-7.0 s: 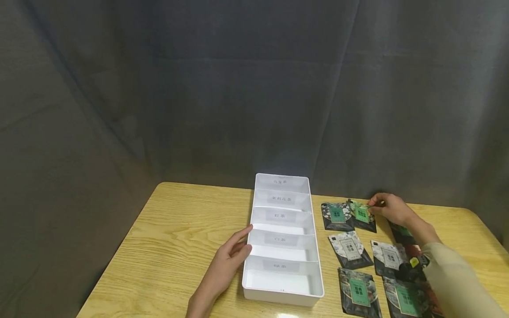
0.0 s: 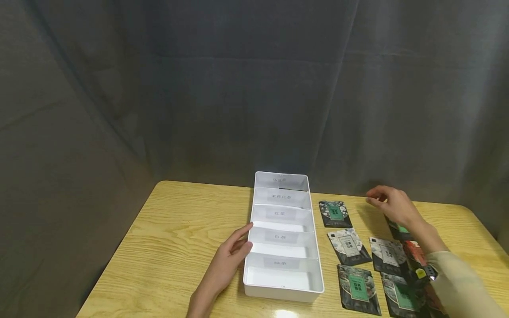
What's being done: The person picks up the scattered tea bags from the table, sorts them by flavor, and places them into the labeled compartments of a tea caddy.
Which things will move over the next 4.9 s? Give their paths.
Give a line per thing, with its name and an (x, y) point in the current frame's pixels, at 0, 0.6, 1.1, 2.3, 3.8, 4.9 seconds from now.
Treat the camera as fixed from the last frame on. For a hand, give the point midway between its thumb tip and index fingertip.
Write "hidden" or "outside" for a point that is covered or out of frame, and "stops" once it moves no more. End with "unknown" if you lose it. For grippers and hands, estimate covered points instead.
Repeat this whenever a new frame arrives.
light green tea bag: (402, 229) (402, 229) (402, 229) (403, 225) (398, 210) (364, 188)
right hand: (361, 196) (378, 204) (387, 208) (395, 212) (400, 199) (367, 177)

